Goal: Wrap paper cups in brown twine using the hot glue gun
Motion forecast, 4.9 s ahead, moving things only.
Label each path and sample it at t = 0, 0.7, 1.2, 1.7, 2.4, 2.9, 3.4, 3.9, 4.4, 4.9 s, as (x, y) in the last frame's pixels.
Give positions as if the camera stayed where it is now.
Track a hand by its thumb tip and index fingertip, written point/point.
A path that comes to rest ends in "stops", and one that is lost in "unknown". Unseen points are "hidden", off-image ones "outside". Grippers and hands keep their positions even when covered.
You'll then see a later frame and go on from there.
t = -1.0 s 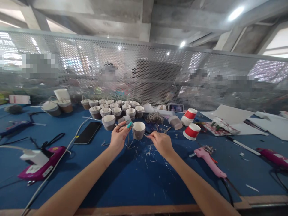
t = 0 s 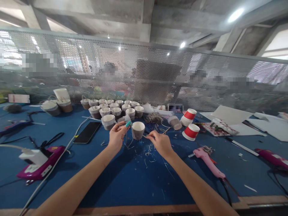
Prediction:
small teal tool: (128, 124) (130, 125) (123, 121) stops
short thin brown stick: (146, 137) (147, 134) (146, 138) (149, 133) (149, 135) (151, 132) (149, 135) (151, 132) (148, 136) (149, 135)
left hand: (128, 125)/(124, 123) (129, 126)/(125, 123) (123, 123)/(119, 123) (122, 122)/(117, 122) (123, 122)/(117, 121) (123, 122)/(118, 119) (122, 121)/(117, 120) (123, 121)/(118, 120) (123, 121)/(117, 121) (122, 121)/(117, 123)
right hand: (146, 136)/(149, 137) (149, 134)/(151, 139) (147, 137)/(150, 135) (150, 133)/(152, 135) (150, 134)/(152, 134) (153, 131)/(153, 134) (150, 134)/(153, 135) (153, 132)/(152, 137) (148, 135)/(152, 135) (149, 134)/(150, 135)

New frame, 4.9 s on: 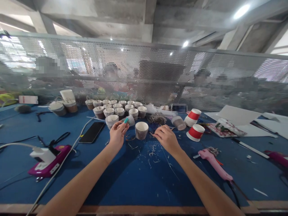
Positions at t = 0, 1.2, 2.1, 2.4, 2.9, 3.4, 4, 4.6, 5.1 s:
right hand: (153, 134)/(154, 135) (155, 134)/(156, 138) (158, 129)/(159, 133) (155, 133)/(157, 137) (152, 139)/(155, 137) (154, 134)/(157, 136) (153, 136)/(155, 140) (156, 132)/(157, 134) (159, 132)/(157, 137)

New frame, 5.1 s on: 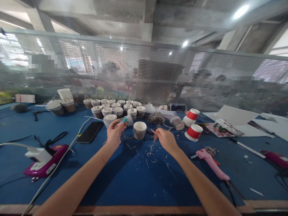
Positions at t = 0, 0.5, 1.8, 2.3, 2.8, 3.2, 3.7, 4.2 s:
short thin brown stick: (153, 131) (153, 131) (150, 136) (151, 136) (153, 131) (152, 133) stops
right hand: (157, 132)/(155, 137) (153, 132)/(155, 139) (150, 135)/(153, 139) (151, 136)/(154, 138) (155, 131)/(156, 139) (151, 132)/(156, 139) stops

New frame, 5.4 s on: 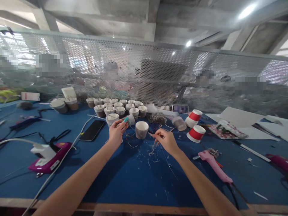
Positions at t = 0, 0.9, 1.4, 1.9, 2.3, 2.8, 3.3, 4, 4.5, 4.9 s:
short thin brown stick: (152, 135) (150, 137) (150, 136) (155, 131) (156, 129) (153, 134) (154, 132) (155, 132) (153, 133) (152, 136)
right hand: (152, 135)/(154, 138) (151, 137)/(153, 140) (152, 136)/(156, 141) (155, 132)/(158, 140) (158, 129)/(160, 139) (154, 133)/(156, 140) (155, 132)/(158, 142) (157, 132)/(158, 141) (154, 133)/(156, 141) (153, 134)/(155, 141)

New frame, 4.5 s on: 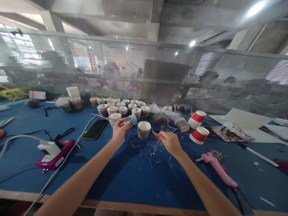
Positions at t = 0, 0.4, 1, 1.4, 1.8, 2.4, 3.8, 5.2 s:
small teal tool: (131, 121) (132, 121) (133, 121) (133, 122) (132, 121) (132, 121) (133, 121) (136, 124)
left hand: (131, 121)/(126, 120) (132, 122)/(126, 121) (132, 122)/(127, 121) (132, 122)/(127, 120) (132, 122)/(126, 121) (131, 122)/(126, 121) (132, 122)/(126, 119) (136, 125)/(131, 118)

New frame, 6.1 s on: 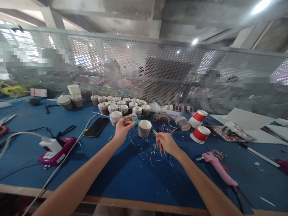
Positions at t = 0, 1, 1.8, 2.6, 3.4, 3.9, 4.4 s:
short thin brown stick: (155, 133) (155, 134) (154, 134) (150, 138) (153, 135) (154, 132) (153, 134)
right hand: (155, 133)/(157, 143) (154, 133)/(156, 144) (153, 134)/(154, 143) (152, 136)/(153, 141) (154, 134)/(154, 139) (154, 132)/(156, 144) (153, 134)/(157, 145)

